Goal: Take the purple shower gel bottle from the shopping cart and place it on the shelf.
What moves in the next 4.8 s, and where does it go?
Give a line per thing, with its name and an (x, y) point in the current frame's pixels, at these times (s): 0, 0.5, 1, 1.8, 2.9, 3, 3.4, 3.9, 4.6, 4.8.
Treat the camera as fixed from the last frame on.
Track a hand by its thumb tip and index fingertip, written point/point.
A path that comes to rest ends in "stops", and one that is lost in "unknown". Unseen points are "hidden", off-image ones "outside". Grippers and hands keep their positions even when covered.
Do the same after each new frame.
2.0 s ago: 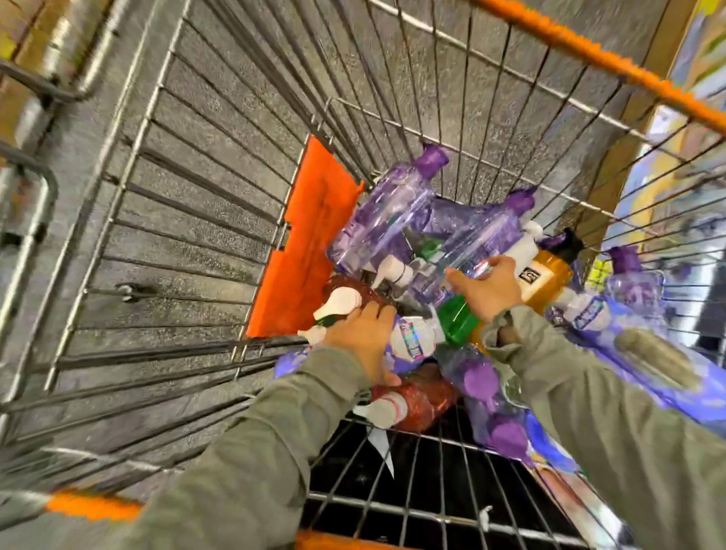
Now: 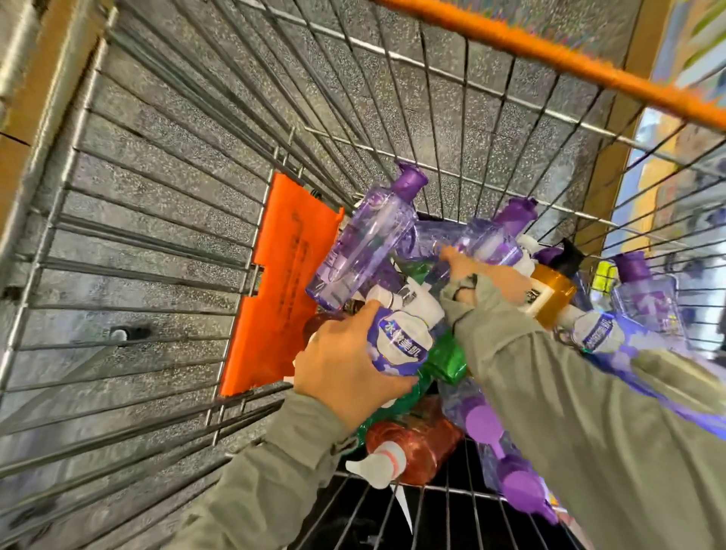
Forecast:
purple floral bottle with white pump: (383, 357) (375, 341) (375, 346) hidden hidden hidden hidden hidden hidden hidden
clear purple bottle with purple pump: hidden (476, 268) (587, 358) hidden hidden hidden hidden hidden hidden hidden
left hand: (427, 377)/(389, 308) (425, 320)/(381, 266) (463, 348)/(391, 230) unknown

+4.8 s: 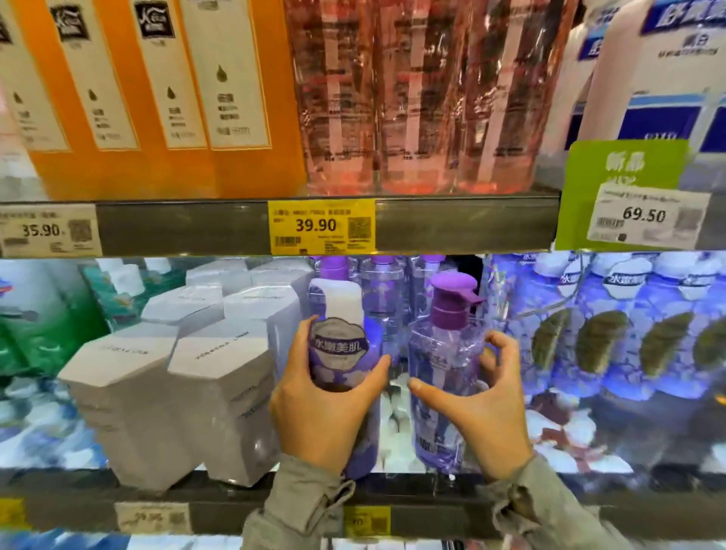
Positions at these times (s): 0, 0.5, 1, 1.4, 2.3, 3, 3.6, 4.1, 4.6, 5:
purple floral bottle with white pump: (346, 383) (342, 383) (339, 384) (338, 383) (334, 381) (333, 375) (332, 386) (483, 409) (673, 397) outside
clear purple bottle with purple pump: (445, 374) (443, 376) (450, 382) (447, 385) (416, 348) (391, 320) stops
left hand: (401, 362)/(332, 317) (387, 366)/(326, 333) (390, 373)/(330, 338) (394, 369)/(328, 334) (388, 373)/(330, 338) (384, 366)/(325, 328) (373, 435)/(332, 367) (516, 463)/(451, 378) (667, 447)/(587, 366) outside/(623, 366)
right hand: (410, 394)/(464, 337) (423, 402)/(444, 334) (425, 425)/(448, 356) (424, 453)/(445, 377) (411, 391)/(431, 349) (387, 358)/(402, 323) (412, 412)/(423, 369) (537, 466)/(548, 418) (689, 475)/(687, 425) outside

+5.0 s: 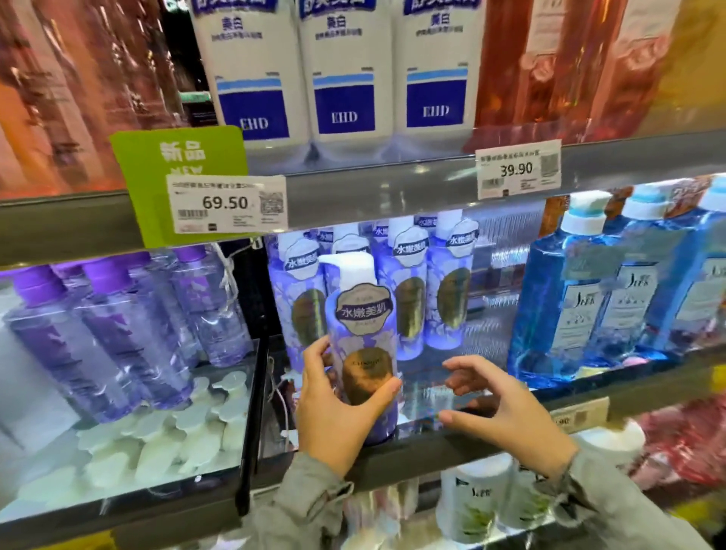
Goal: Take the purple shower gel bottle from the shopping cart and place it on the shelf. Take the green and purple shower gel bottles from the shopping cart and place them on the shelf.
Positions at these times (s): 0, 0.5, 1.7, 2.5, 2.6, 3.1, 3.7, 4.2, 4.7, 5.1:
purple floral bottle with white pump: (363, 353) (427, 325) (467, 312) hidden hidden hidden hidden hidden hidden hidden
left hand: (403, 389)/(342, 338) (456, 363)/(395, 322) (325, 450)/(302, 417) unknown
right hand: (438, 419)/(441, 372) (480, 414)/(483, 367) (377, 443)/(372, 393) unknown

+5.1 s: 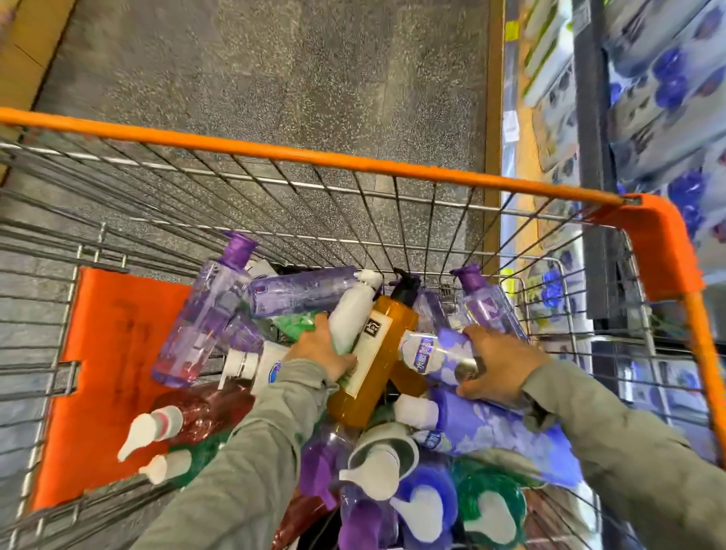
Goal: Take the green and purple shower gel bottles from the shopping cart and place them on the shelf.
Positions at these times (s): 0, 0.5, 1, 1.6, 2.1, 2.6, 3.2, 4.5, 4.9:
white and green Safeguard pump bottle: (345, 325) (345, 330) (331, 324) (390, 450) hidden hidden hidden hidden hidden
purple floral bottle with white pump: (467, 362) (469, 361) (476, 387) hidden hidden hidden hidden hidden hidden
left hand: (355, 361)/(326, 326) (357, 367)/(332, 322) (354, 374)/(313, 314) outside/(357, 484) unknown
right hand: (453, 390)/(461, 331) (451, 387)/(459, 327) (442, 442)/(469, 324) unknown

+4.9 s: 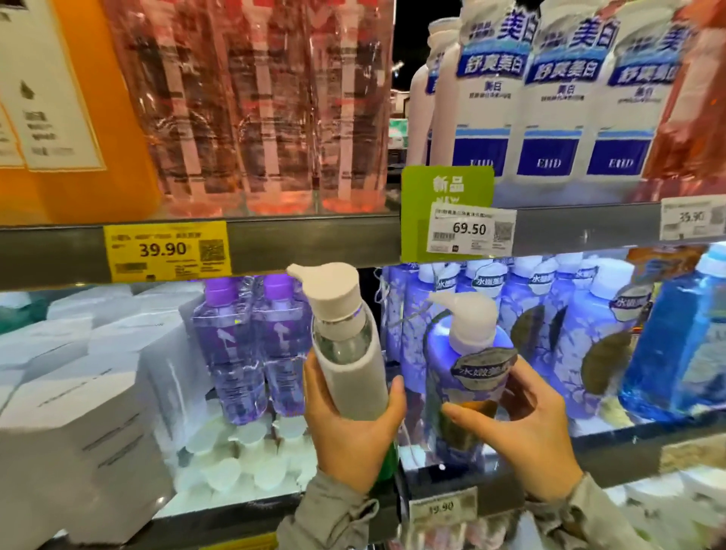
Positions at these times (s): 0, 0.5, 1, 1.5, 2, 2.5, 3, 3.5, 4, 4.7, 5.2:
white and green Safeguard pump bottle: (354, 380) (375, 369) (384, 369) (412, 361) (413, 359) (425, 359) (448, 358) (449, 358) (447, 367) (234, 525) hidden
purple floral bottle with white pump: (466, 386) (488, 369) (487, 369) (490, 366) (499, 367) (523, 353) (552, 348) (559, 346) (562, 345) hidden hidden
left hand: (407, 387)/(342, 339) (421, 366)/(346, 338) (401, 384)/(355, 338) (448, 374)/(384, 345) (454, 370)/(382, 345) (463, 370)/(392, 346) (485, 368)/(413, 343) (492, 380)/(418, 341) (478, 388)/(434, 358) (327, 511)/(211, 469) outside
right hand: (449, 422)/(467, 344) (479, 386)/(479, 343) (458, 403)/(482, 342) (454, 406)/(497, 348) (462, 407)/(516, 348) (493, 388)/(538, 341) (522, 386)/(584, 338) (526, 385)/(576, 351) (502, 420)/(488, 381) outside/(323, 494) outside

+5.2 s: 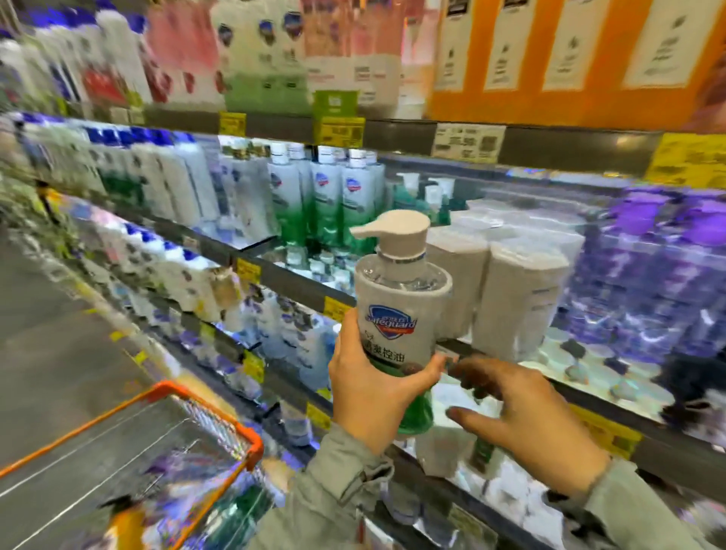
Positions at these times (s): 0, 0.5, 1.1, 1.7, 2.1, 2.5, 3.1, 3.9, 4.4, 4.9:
white and green Safeguard pump bottle: (399, 329) (284, 289) (265, 195) (292, 198) (300, 207) (307, 203) (313, 199) (313, 199) (313, 199) hidden
left hand: (447, 359)/(394, 308) (334, 319)/(296, 288) (301, 225)/(275, 203) (318, 222)/(298, 205) (324, 249)/(296, 224) (329, 239)/(299, 214) (334, 230)/(300, 210) (316, 245)/(306, 228) (250, 279)/(242, 268) (50, 454)/(32, 439)
right hand: (443, 414)/(442, 374) (340, 358)/(344, 329) (316, 269)/(315, 255) (326, 258)/(331, 251) (324, 257)/(330, 250) (331, 264)/(337, 259) (332, 267)/(337, 258) (335, 270)/(338, 263) (272, 284)/(277, 274) (103, 427)/(105, 403)

